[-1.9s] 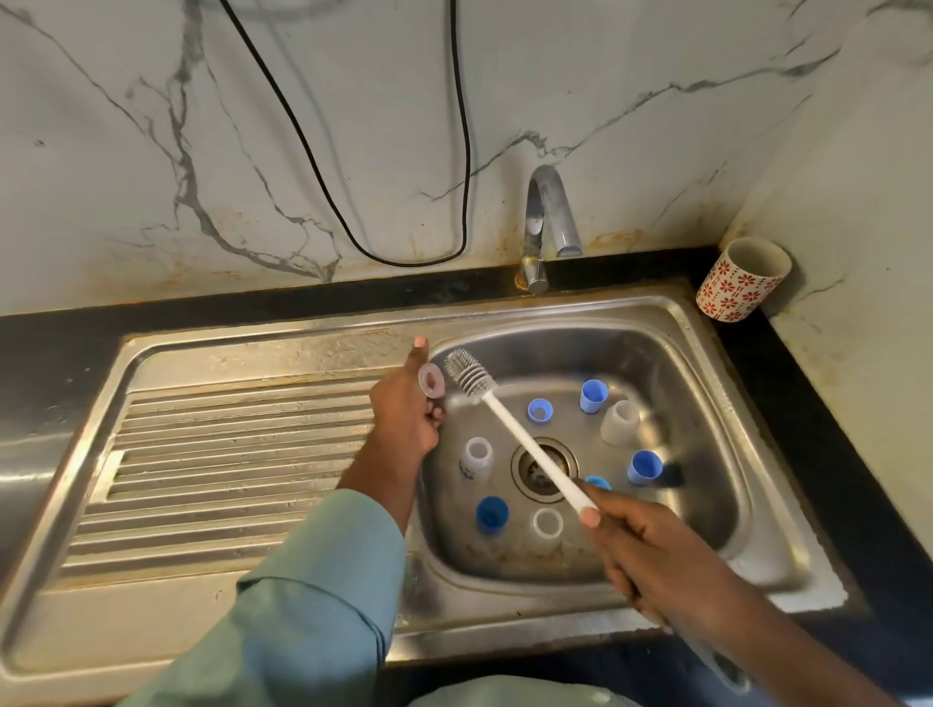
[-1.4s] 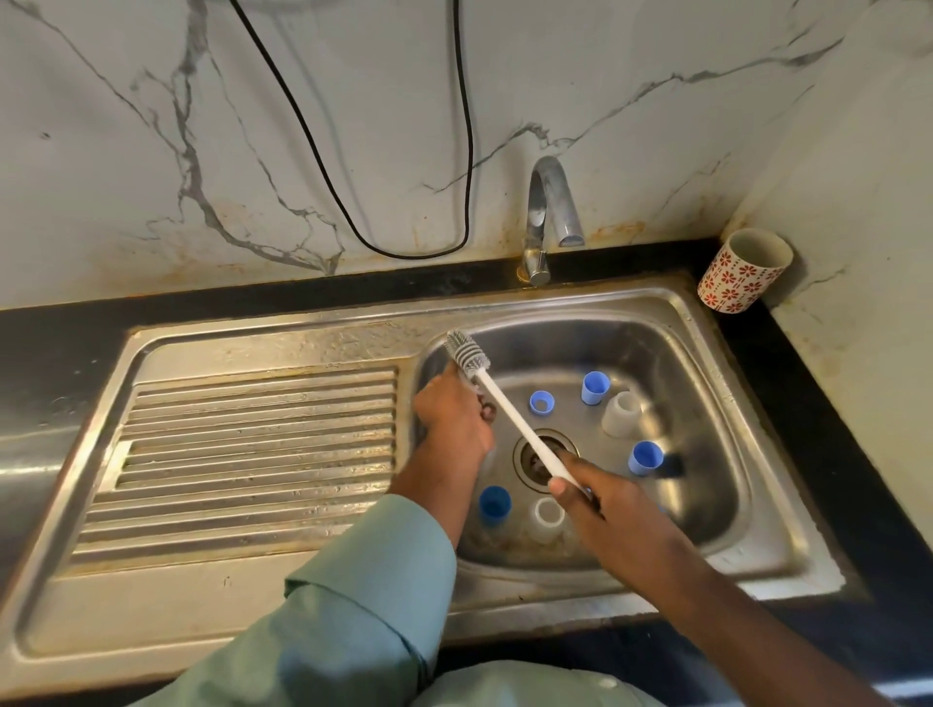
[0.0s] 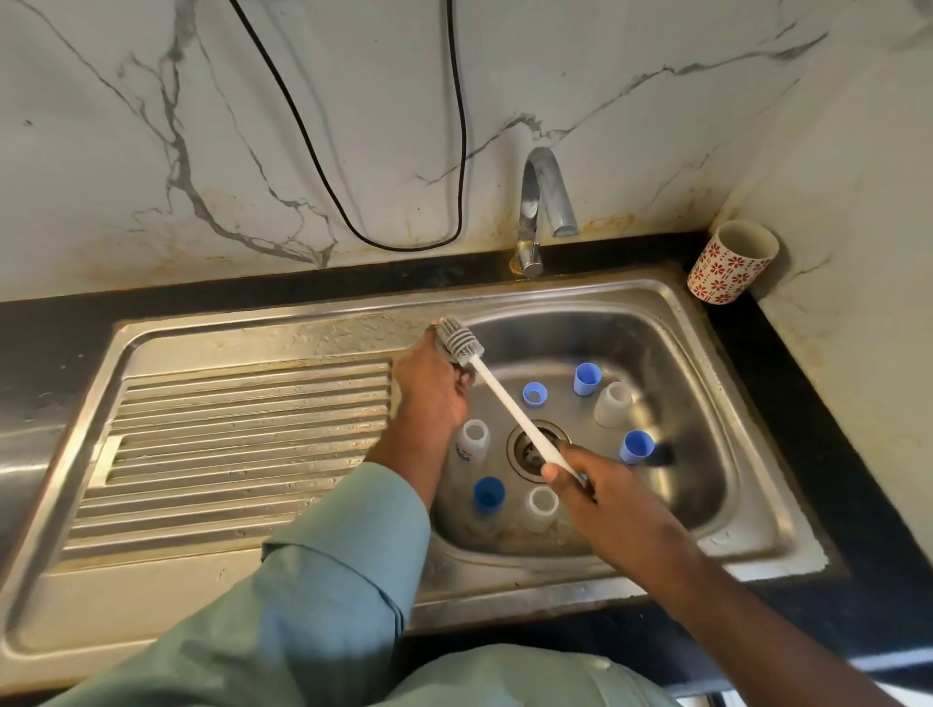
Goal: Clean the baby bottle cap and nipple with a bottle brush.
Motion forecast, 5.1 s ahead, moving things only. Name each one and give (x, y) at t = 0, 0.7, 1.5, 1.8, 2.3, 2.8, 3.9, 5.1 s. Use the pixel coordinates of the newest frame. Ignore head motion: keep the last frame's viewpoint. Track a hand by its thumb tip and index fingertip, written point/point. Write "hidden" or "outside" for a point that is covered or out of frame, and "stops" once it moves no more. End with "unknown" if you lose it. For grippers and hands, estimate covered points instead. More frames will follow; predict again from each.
white bottle brush with grey head and grip: (542, 445) (545, 465) (542, 451) (539, 453) (534, 422) (549, 448) (540, 453) (584, 445)
clear silicone bottle nipple: (442, 347) (433, 345) (423, 342) (422, 344) (456, 359) (424, 360) (431, 355) (478, 359)
left hand: (443, 323)/(454, 335) (419, 313)/(433, 316) (415, 309)/(430, 328) (413, 316)/(434, 335) (447, 342)/(462, 354) (418, 328)/(439, 345) (410, 319)/(429, 344) (448, 317)/(500, 345)
right hand: (549, 463)/(544, 468) (548, 474)/(545, 499) (541, 461)/(545, 486) (543, 469)/(546, 478) (544, 440)/(541, 446) (559, 472)/(551, 447) (545, 467)/(540, 466) (587, 465)/(575, 477)

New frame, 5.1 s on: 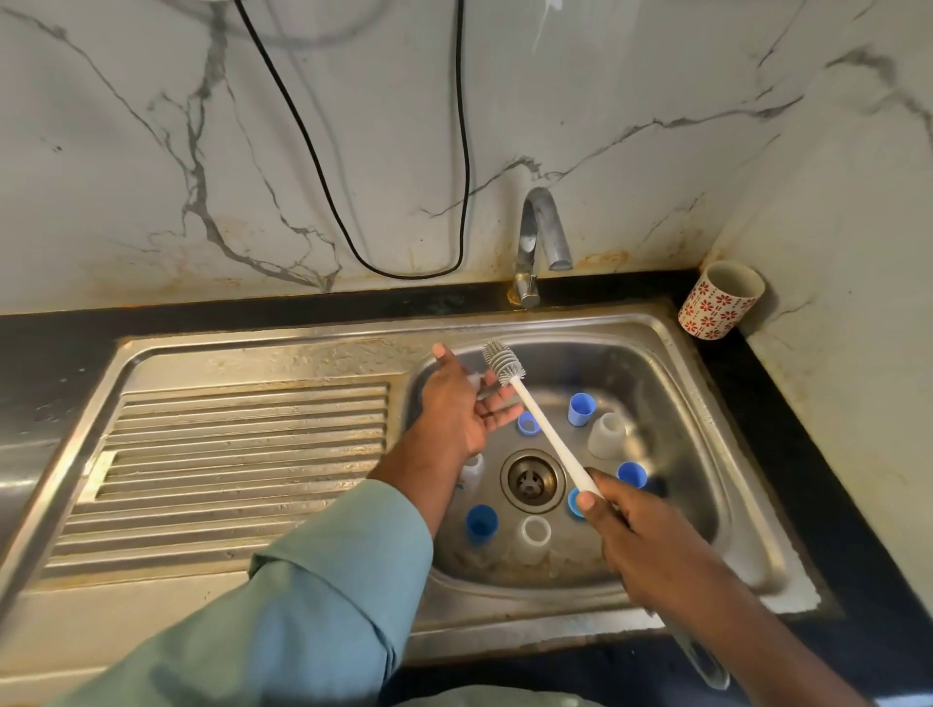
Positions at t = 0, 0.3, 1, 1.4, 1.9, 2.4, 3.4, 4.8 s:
white bottle brush with grey head and grip: (576, 471) (578, 468) (567, 484) (577, 480) (605, 487) (633, 500) (565, 464) (542, 474)
clear silicone bottle nipple: (474, 383) (480, 380) (461, 359) (484, 361) (512, 372) (504, 393) (492, 394) (460, 384)
left hand: (446, 342)/(496, 371) (492, 383)/(489, 366) (457, 349)/(473, 351) (466, 360)/(487, 365) (496, 365)/(513, 369) (499, 383)/(502, 385) (479, 369)/(494, 387) (460, 383)/(473, 388)
right hand: (578, 490)/(567, 502) (581, 490)/(567, 494) (576, 498)/(563, 510) (580, 496)/(566, 510) (609, 502)/(593, 511) (640, 512)/(619, 500) (572, 479)/(559, 473) (544, 482)/(532, 492)

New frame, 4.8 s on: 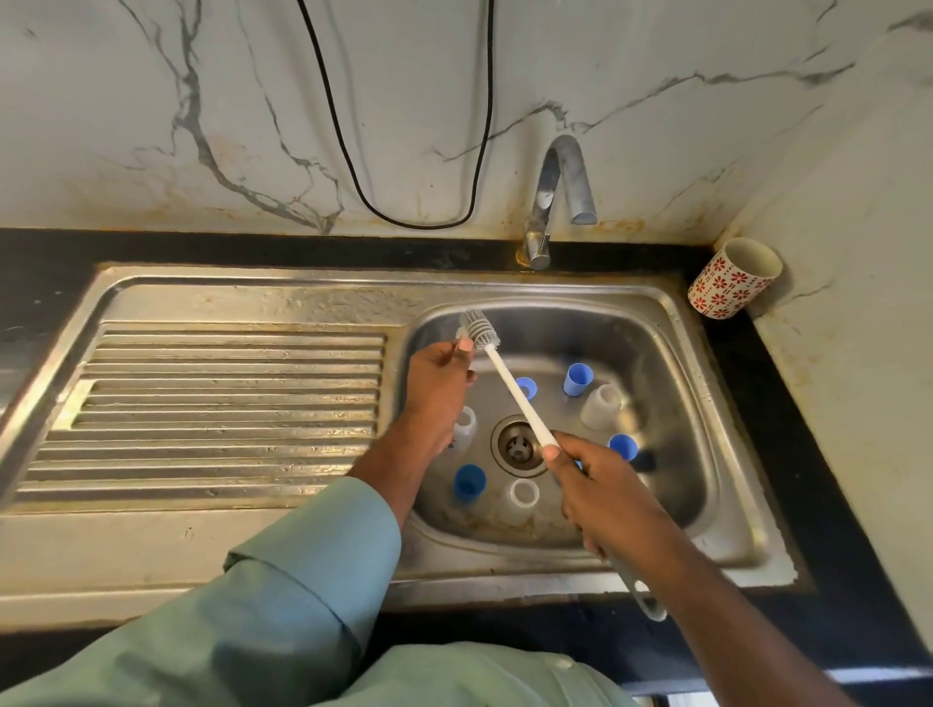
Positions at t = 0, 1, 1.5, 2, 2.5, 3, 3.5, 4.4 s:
white bottle brush with grey head and grip: (544, 436) (518, 434) (510, 435) (519, 413) (535, 440) (545, 434) (539, 416) (550, 419)
clear silicone bottle nipple: (464, 340) (430, 334) (444, 342) (463, 341) (452, 339) (438, 339) (459, 350) (470, 343)
left hand: (464, 338)/(477, 345) (419, 329)/(439, 331) (438, 336)/(466, 331) (461, 343)/(480, 338) (458, 344)/(470, 337) (433, 331)/(448, 328) (454, 342)/(465, 341) (464, 331)/(481, 342)
right hand: (545, 443)/(531, 453) (520, 444)/(516, 467) (511, 450)/(509, 455) (518, 420)/(515, 443) (532, 442)/(523, 463) (544, 440)/(531, 457) (543, 423)/(534, 448) (551, 431)/(540, 452)

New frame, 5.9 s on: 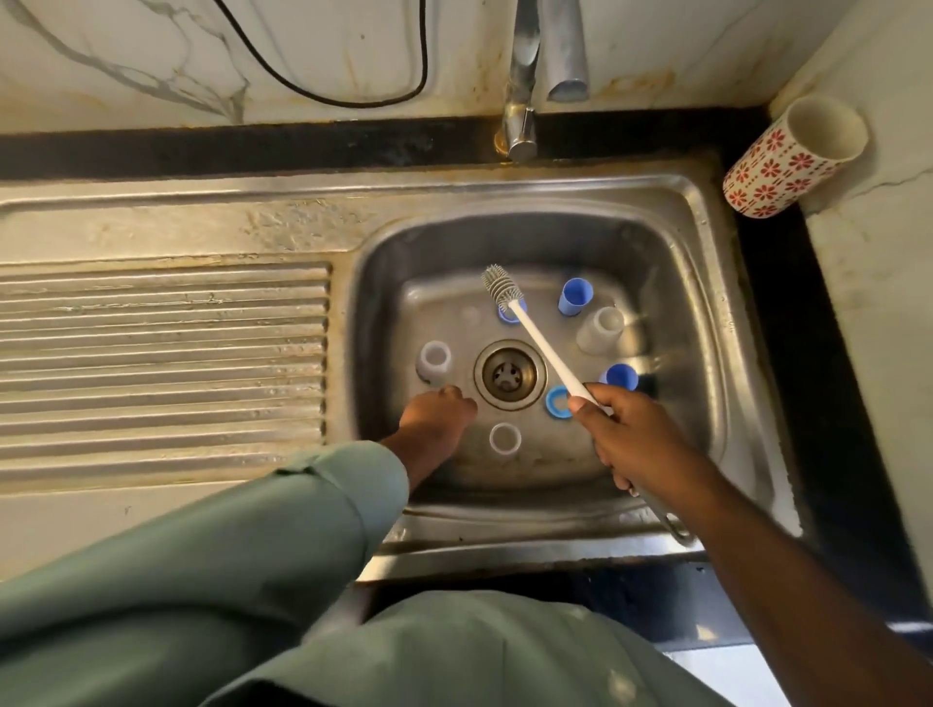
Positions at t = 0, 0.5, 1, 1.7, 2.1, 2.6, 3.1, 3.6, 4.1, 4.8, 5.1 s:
white bottle brush with grey head and grip: (573, 385) (599, 438) (584, 414) (531, 443) (517, 447) (523, 429) (523, 419) (503, 470) (536, 435) (531, 438) (496, 431)
blue baby bottle cap: hidden (414, 367) (376, 375) (322, 378) (322, 381) (343, 376) (339, 381) (335, 357) (352, 360) (384, 372) (351, 346)
left hand: (450, 421)/(459, 409) (444, 341)/(428, 329) (409, 313)/(403, 315) (393, 311)/(376, 303) (391, 316)/(374, 302) (391, 318)/(385, 298) (387, 308)/(384, 302) (396, 298)/(386, 262) (400, 288)/(387, 259) (402, 309)/(392, 286) (396, 298)/(387, 267)
right hand: (571, 395)/(562, 395) (604, 467)/(591, 433) (604, 435)/(603, 377) (548, 453)/(546, 471) (536, 456)/(526, 472) (539, 437)/(536, 460) (541, 446)/(546, 399) (514, 479)/(492, 505) (556, 443)/(536, 454) (545, 446)/(537, 471) (506, 445)/(500, 461)

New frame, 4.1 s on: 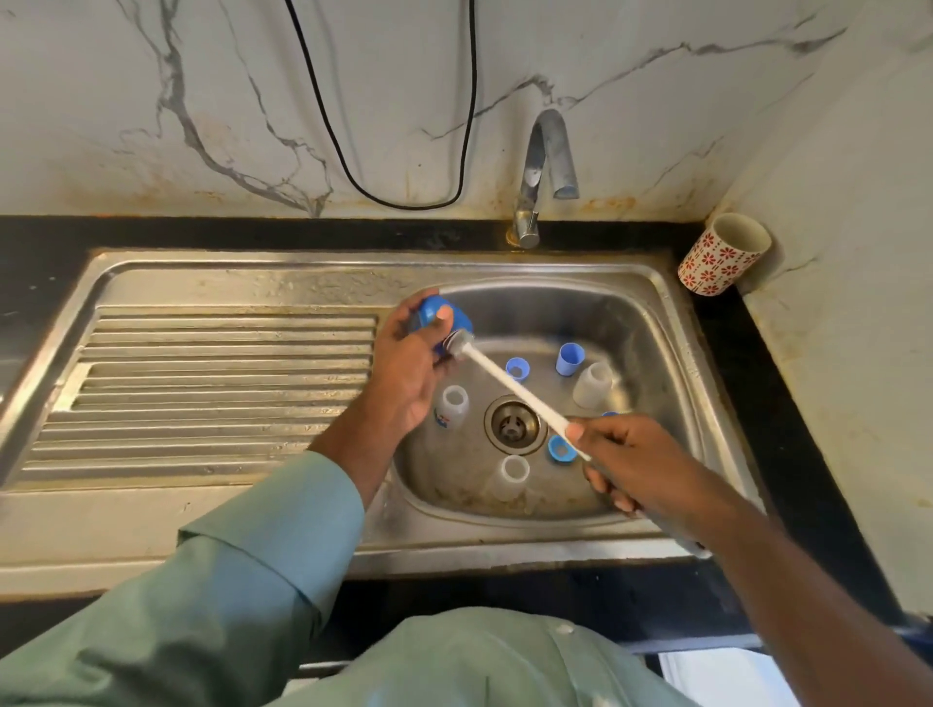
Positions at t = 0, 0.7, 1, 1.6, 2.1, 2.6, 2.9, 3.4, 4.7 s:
white bottle brush with grey head and grip: (551, 417) (547, 425) (519, 421) (551, 412) (565, 398) (568, 415) (562, 413) (555, 413) (583, 419)
blue baby bottle cap: (445, 321) (443, 338) (437, 327) (455, 320) (448, 316) (452, 324) (437, 318) (444, 326) (436, 343)
left hand: (448, 315)/(441, 295) (448, 332)/(440, 317) (442, 326)/(437, 305) (458, 310)/(448, 296) (445, 298)/(437, 300) (455, 313)/(445, 298) (436, 310)/(427, 294) (440, 314)/(436, 299) (430, 332)/(430, 323)
right hand: (567, 421)/(552, 433) (558, 430)/(552, 453) (528, 429)/(522, 447) (565, 424)/(551, 429) (578, 416)/(570, 384) (585, 425)/(571, 428) (577, 428)/(566, 427) (570, 428)/(560, 439) (596, 434)/(584, 426)

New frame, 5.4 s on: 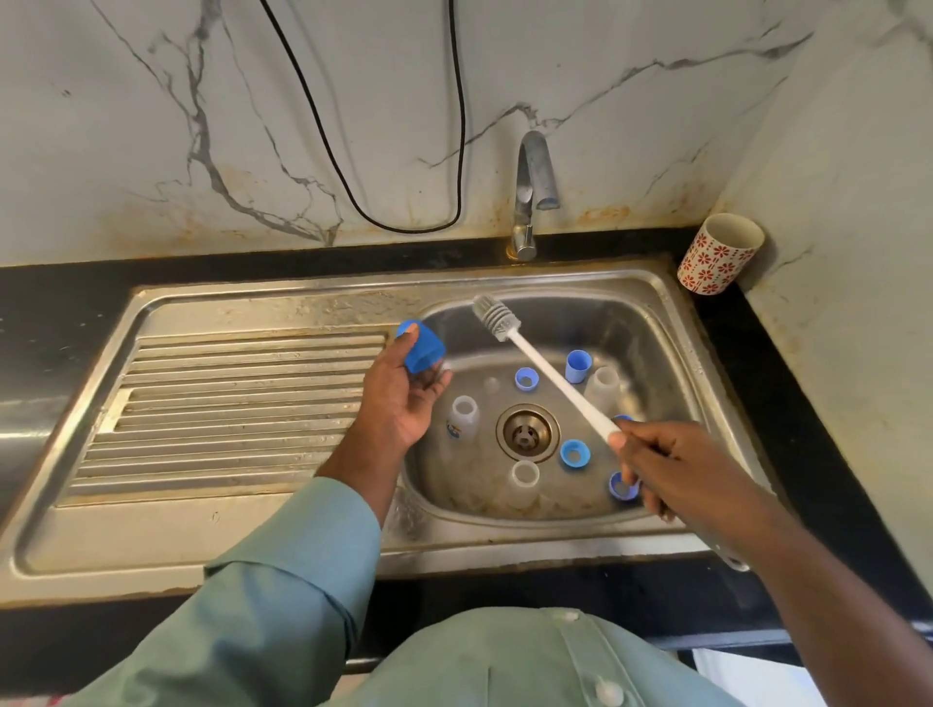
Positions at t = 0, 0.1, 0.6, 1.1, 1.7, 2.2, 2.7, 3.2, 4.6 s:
white bottle brush with grey head and grip: (601, 423) (571, 430) (542, 422) (530, 397) (526, 421) (536, 405) (545, 426) (554, 442) (546, 440)
blue baby bottle cap: (421, 347) (433, 342) (424, 337) (430, 320) (423, 339) (448, 343) (453, 355) (438, 352) (443, 356)
left hand: (422, 333)/(424, 336) (433, 330)/(434, 330) (429, 327)/(424, 322) (414, 308)/(419, 300) (422, 310)/(418, 306) (456, 330)/(443, 322) (452, 344)/(440, 330) (430, 340)/(432, 324) (444, 346)/(436, 327)
right hand: (612, 432)/(605, 454) (580, 440)/(571, 455) (550, 441)/(546, 458) (542, 413)/(540, 432) (533, 435)/(535, 459) (549, 418)/(541, 440) (552, 441)/(550, 472) (561, 454)/(553, 476) (549, 456)/(547, 479)

